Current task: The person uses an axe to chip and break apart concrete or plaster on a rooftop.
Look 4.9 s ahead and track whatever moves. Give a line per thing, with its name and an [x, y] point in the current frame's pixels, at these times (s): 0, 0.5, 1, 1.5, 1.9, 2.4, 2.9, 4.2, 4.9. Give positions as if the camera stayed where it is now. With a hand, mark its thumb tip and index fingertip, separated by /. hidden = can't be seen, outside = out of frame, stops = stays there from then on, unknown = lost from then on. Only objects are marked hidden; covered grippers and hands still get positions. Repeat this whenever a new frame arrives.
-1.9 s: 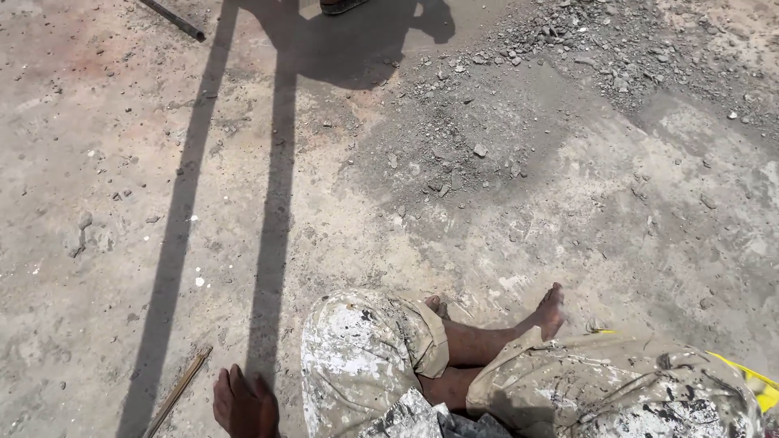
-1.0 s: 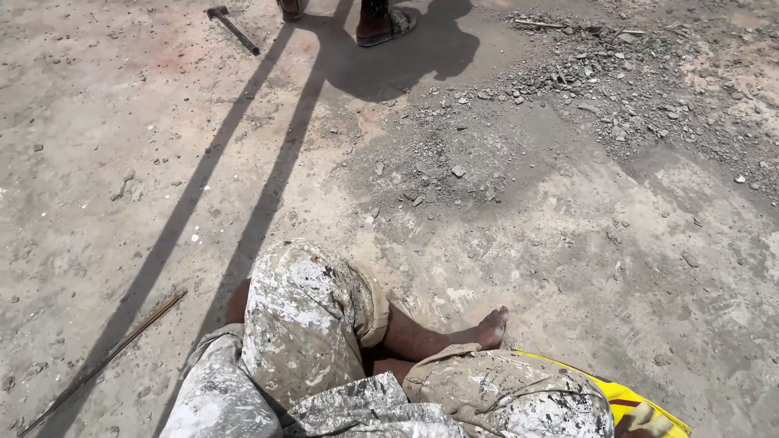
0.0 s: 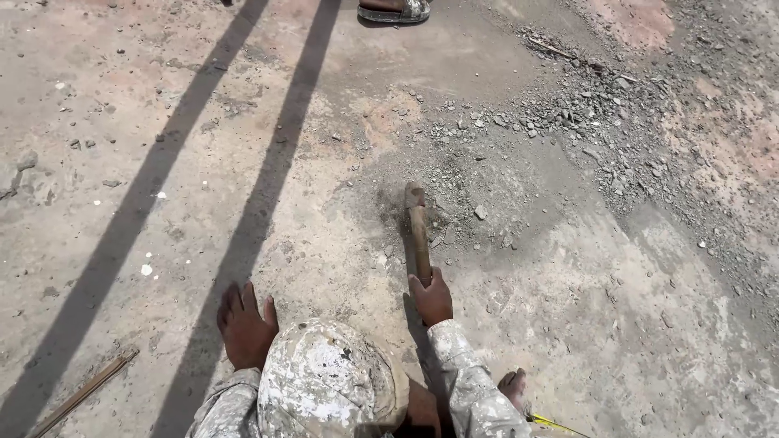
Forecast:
red-headed axe with wooden handle: [419, 231] [698, 230] [689, 133] [459, 222] [711, 221] [545, 188] [447, 256] [532, 196] [581, 179]
right hand: [419, 268]/[427, 271] [591, 220]/[577, 220] [585, 202]/[576, 216] [443, 256]/[444, 271] [638, 208]/[602, 212] [518, 224]/[508, 245] [427, 274]/[425, 292] [475, 224]/[466, 235] [507, 202]/[493, 218]

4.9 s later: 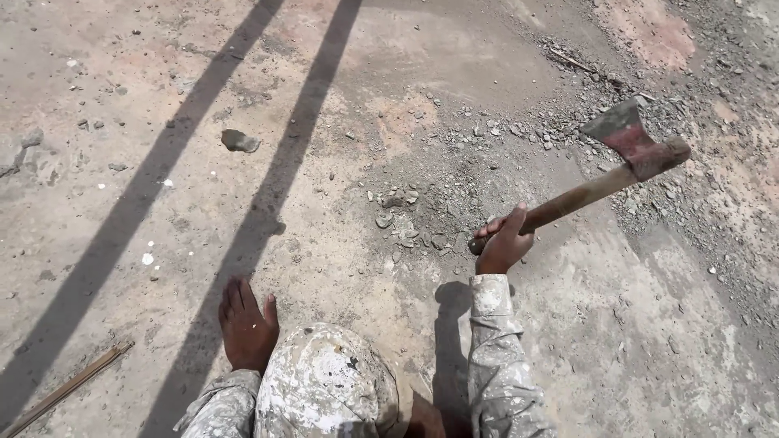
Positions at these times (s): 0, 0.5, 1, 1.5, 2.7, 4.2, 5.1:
red-headed axe with wooden handle: [593, 191] [637, 143] [447, 199] [567, 179] [565, 150] [539, 157] [435, 188]
right hand: [518, 210]/[503, 224] [569, 198]/[542, 210] [440, 219]/[437, 240] [502, 196]/[481, 208] [512, 188]/[503, 205] [466, 202]/[468, 210] [422, 212]/[426, 219]

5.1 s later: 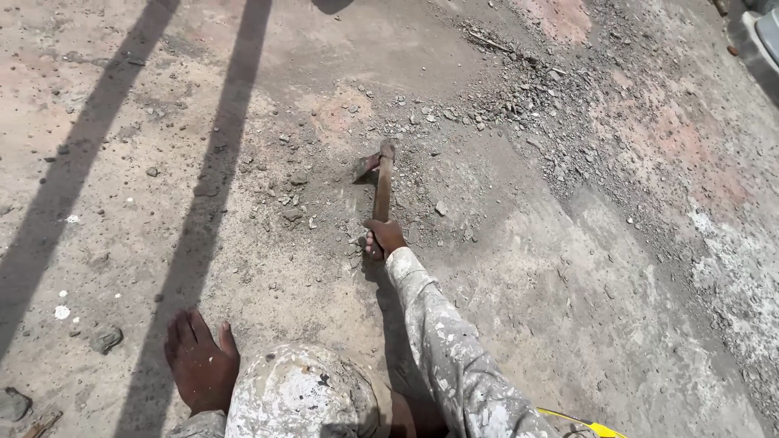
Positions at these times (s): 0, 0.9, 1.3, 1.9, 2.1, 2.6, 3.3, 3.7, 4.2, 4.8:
red-headed axe with wooden handle: [382, 191] [391, 226] [616, 143] [471, 210] [522, 191] [425, 229] [441, 247] [585, 208] [541, 182] [438, 242]
right hand: [372, 216]/[376, 223] [384, 253]/[386, 271] [533, 198]/[509, 212] [452, 255]/[448, 277] [465, 232]/[457, 249] [408, 283]/[414, 289] [422, 288]/[426, 297] [492, 221]/[489, 233] [480, 237]/[486, 246] [422, 285]/[427, 291]

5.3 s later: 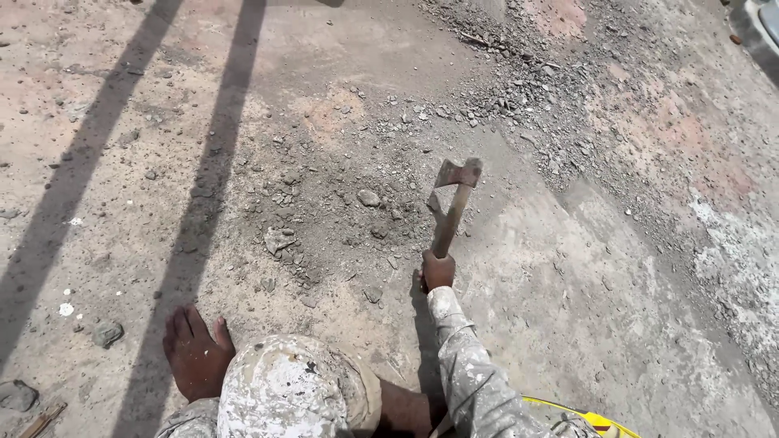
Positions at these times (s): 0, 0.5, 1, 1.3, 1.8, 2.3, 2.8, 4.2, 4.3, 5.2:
red-headed axe with wooden handle: [455, 211] [583, 154] [447, 206] [565, 152] [378, 213] [390, 188] [452, 145] [433, 188] [422, 196] [376, 244]
right hand: [432, 244]/[434, 254] [498, 196]/[501, 206] [430, 248]/[435, 253] [481, 186]/[484, 194] [385, 258]/[395, 260] [391, 229]/[401, 225] [414, 201]/[423, 199] [420, 231]/[427, 229] [413, 239]/[420, 237] [394, 290]/[398, 283]

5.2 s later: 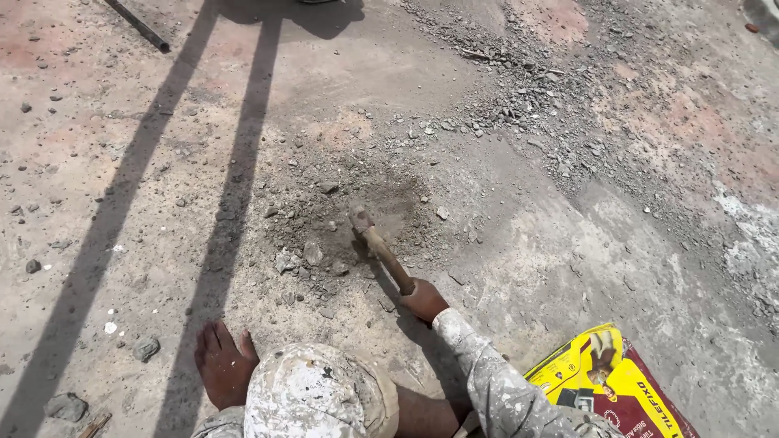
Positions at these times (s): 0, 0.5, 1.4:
red-headed axe with wooden handle: [383, 253] [510, 228] hidden
right hand: [404, 297]/[408, 290] [503, 274]/[506, 274] unknown

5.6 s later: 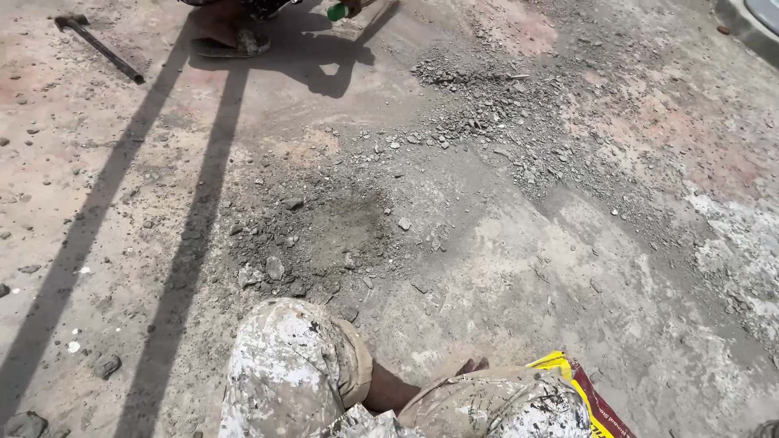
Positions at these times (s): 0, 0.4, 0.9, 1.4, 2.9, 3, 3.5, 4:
red-headed axe with wooden handle: hidden hidden hidden [659, 396] [571, 222] [546, 231] [483, 253] [567, 292]

